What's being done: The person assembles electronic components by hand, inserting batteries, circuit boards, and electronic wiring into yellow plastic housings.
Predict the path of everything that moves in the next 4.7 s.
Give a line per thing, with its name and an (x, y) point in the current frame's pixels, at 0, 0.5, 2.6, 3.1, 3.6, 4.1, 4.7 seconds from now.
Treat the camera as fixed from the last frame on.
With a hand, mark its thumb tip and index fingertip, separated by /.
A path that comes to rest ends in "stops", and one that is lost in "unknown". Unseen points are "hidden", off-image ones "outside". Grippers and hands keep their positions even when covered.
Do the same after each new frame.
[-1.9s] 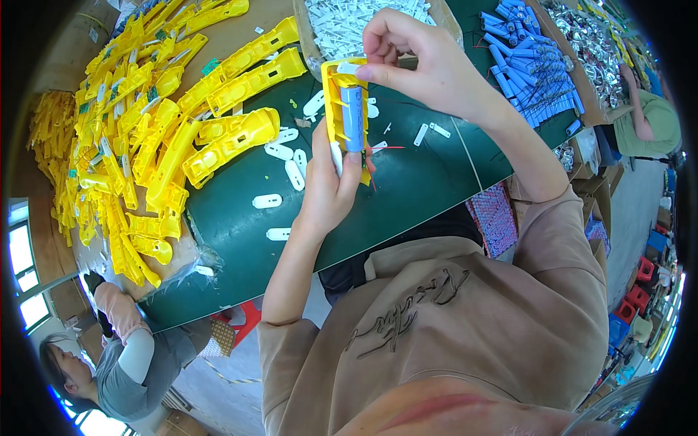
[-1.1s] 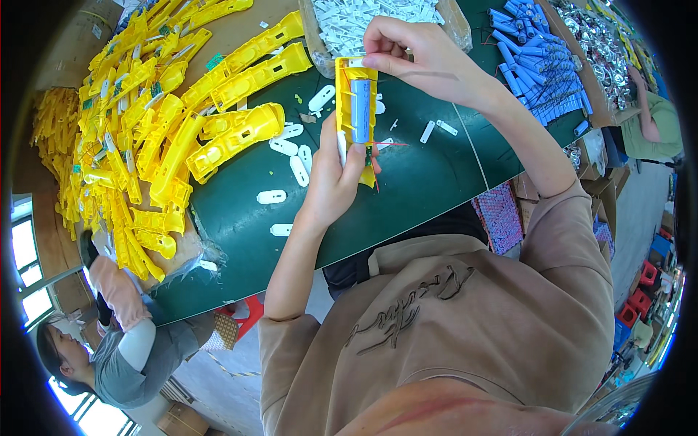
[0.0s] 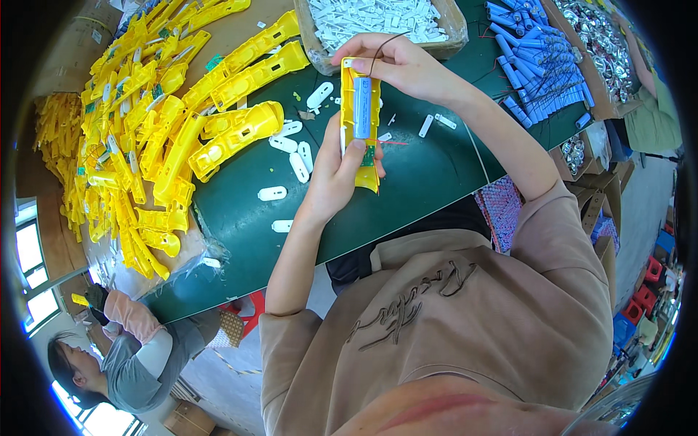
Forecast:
yellow plastic housing: (361, 120) (416, 33) hidden hidden hidden hidden hidden
yellow plastic housing: hidden hidden outside (204, 5) (194, 36) (309, 49) (331, 80)
left hand: (360, 138)/(364, 113) (338, 128)/(323, 93) (270, 2)/outside (196, 8)/(171, 15) (157, 52)/(162, 29) (286, 60)/(308, 42) (305, 86)/(327, 77)
right hand: (353, 68)/(328, 58) outside outside (329, 64)/(299, 56) (426, 30)/(391, 12) outside (351, 30)/(321, 28)

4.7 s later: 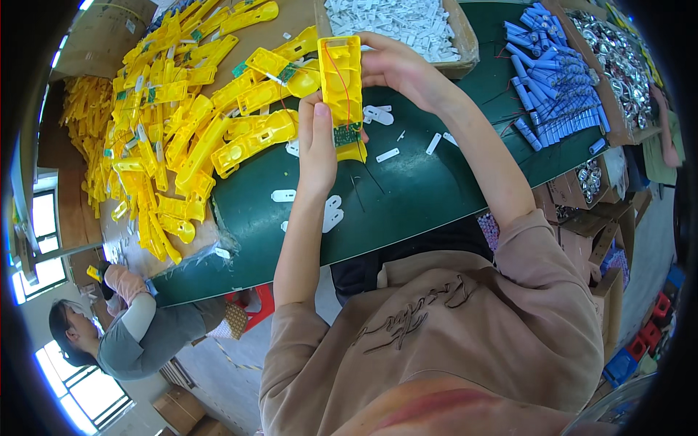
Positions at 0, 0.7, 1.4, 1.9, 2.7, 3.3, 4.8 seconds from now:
yellow plastic housing: (342, 96) (350, 88) (297, 93) (329, 87) (312, 88) (316, 91) (342, 89)
left hand: (317, 101)/(340, 93) (330, 103)/(335, 75) (286, 104)/(287, 85) (329, 103)/(318, 82) (322, 101)/(307, 85) (324, 106)/(310, 85) (352, 124)/(328, 87)
right hand: (361, 50)/(336, 46) (350, 68)/(349, 46) (339, 107)/(337, 104) (346, 85)/(348, 84) (331, 118)/(337, 112) (379, 48)/(383, 41) (398, 53)/(393, 45)

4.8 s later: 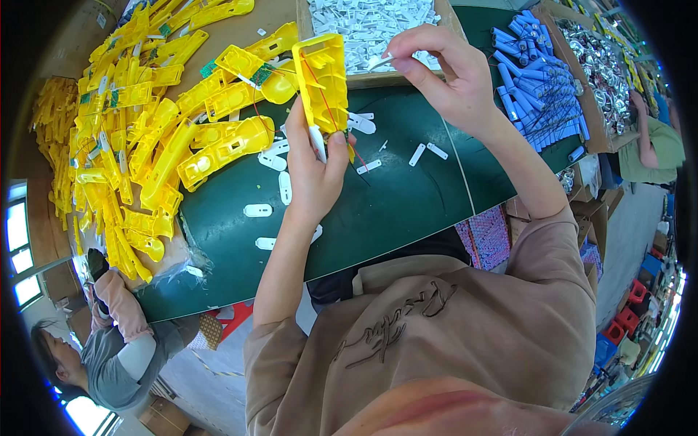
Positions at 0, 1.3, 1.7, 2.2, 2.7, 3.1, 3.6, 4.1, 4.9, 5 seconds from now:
yellow plastic housing: (325, 96) (351, 114) (345, 114) (348, 111) (348, 110) (355, 115) (341, 114) (339, 115) (352, 117) (352, 116)
blue cylindrical battery: hidden (507, 75) (472, 67) (462, 123) (454, 110) (370, 98) (350, 98) (347, 98) (355, 104) (355, 99)
small white plastic clip: (380, 61) (361, 59) (353, 59) (360, 57) (358, 53) (357, 58) (341, 60) (338, 61) (354, 57) (355, 56)
left hand: (334, 135)/(310, 93) (353, 137)/(353, 106) (350, 136)/(348, 103) (353, 134)/(351, 101) (353, 131)/(349, 98) (365, 138)/(353, 101) (353, 131)/(338, 102) (353, 130)/(342, 101) (358, 141)/(344, 97) (359, 137)/(345, 93)
right hand: (396, 61)/(392, 52) (504, 67)/(511, 65) (472, 69)/(475, 56) (468, 119)/(468, 109) (454, 120)/(446, 96) (366, 95)/(375, 75) (347, 83)/(354, 76) (344, 86)/(350, 71) (349, 95)/(358, 40) (350, 91)/(355, 38)

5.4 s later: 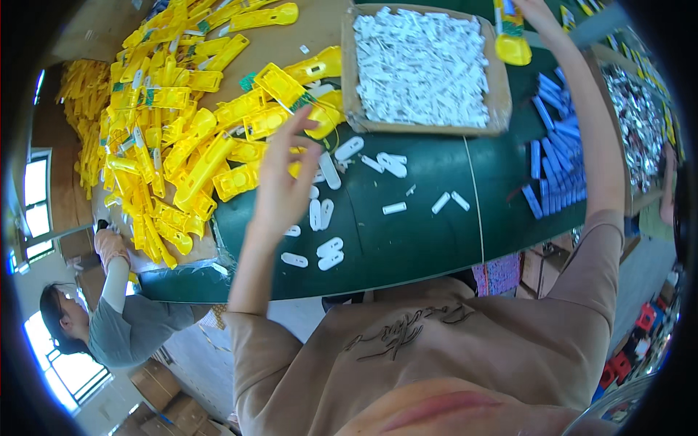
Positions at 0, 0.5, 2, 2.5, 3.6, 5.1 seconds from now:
yellow plastic housing: (509, 27) (509, 15) (553, 88) hidden hidden hidden
yellow plastic housing: (294, 98) (294, 98) (333, 166) (381, 191) (350, 146) (355, 141)
blue cylindrical battery: (532, 202) (532, 202) (532, 202) (532, 202) (532, 202) (515, 188)
left hand: (304, 151)/(301, 110) (234, 91)/(265, 58) (333, 218)/(335, 186) (362, 226)/(383, 211) (349, 182)/(350, 150) (374, 178)/(375, 147)
right hand: outside outside (379, 164)/(367, 183) (432, 143)/(391, 146) (374, 175)/(381, 174) (516, 190)/(520, 181)

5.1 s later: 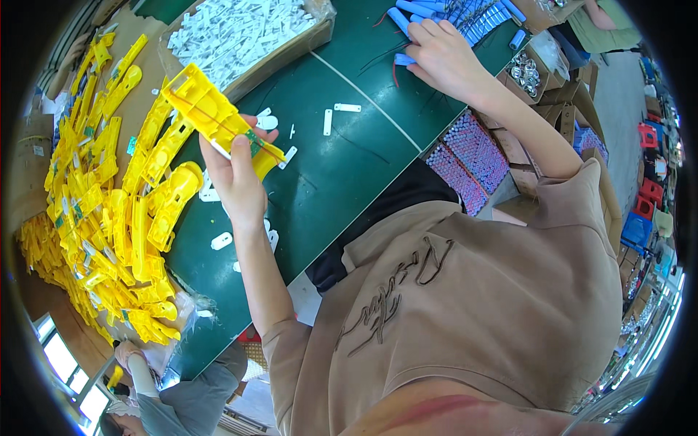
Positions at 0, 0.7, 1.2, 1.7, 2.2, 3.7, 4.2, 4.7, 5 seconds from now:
yellow plastic housing: (222, 122) (242, 113) (254, 118) (247, 123) (245, 118) (216, 126) (230, 119) (245, 114) (256, 115)
blue cylindrical battery: (408, 61) (359, 76) (238, 106) (231, 110) (229, 107) (350, 76) (356, 67) (346, 72) (244, 112)
left hand: (240, 137)/(225, 112) (258, 128)/(232, 97) (270, 127)/(248, 95) (259, 126)/(252, 105) (251, 125)/(239, 102) (229, 133)/(213, 116) (242, 131)/(224, 111) (260, 131)/(239, 107) (268, 129)/(252, 103)
right hand: (413, 64)/(411, 54) (353, 74)/(342, 56) (232, 106)/(229, 84) (226, 104)/(216, 81) (220, 106)/(206, 76) (249, 146)/(247, 140) (353, 65)/(346, 50) (341, 78)/(335, 58) (241, 106)/(241, 86)

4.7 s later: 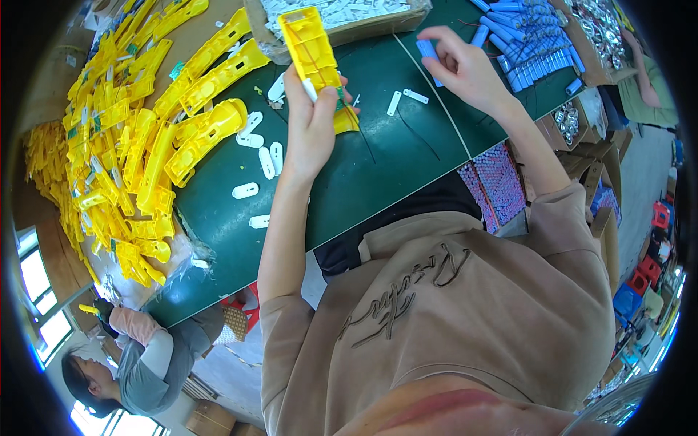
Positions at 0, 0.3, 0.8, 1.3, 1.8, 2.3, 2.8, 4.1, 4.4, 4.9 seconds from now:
yellow plastic housing: (317, 69) (329, 73) (323, 80) (317, 78) (314, 76) (315, 76) (314, 74) (336, 74) (328, 70) (324, 70)
blue cylindrical battery: (431, 62) (334, 59) (319, 63) (311, 56) (306, 56) (308, 55) (306, 55) (342, 82) (331, 71) (326, 69)
small white plastic clip: hidden hidden hidden hidden hidden hidden (374, 6) (352, 27) (364, 24) (328, 13)
left hand: (329, 89)/(313, 60) (338, 90)/(328, 60) (335, 88)/(317, 61) (326, 90)/(322, 67) (319, 89)/(313, 65) (321, 88)/(317, 66) (321, 86)/(316, 62) (351, 114)/(316, 73) (342, 106)/(313, 67) (338, 105)/(312, 65)
right hand: (419, 67)/(418, 47) (323, 57)/(327, 39) (317, 53)/(313, 29) outside outside outside (382, 6)/(370, 1) (373, 28)/(350, 11) (364, 34)/(346, 19) (334, 17)/(330, 9)

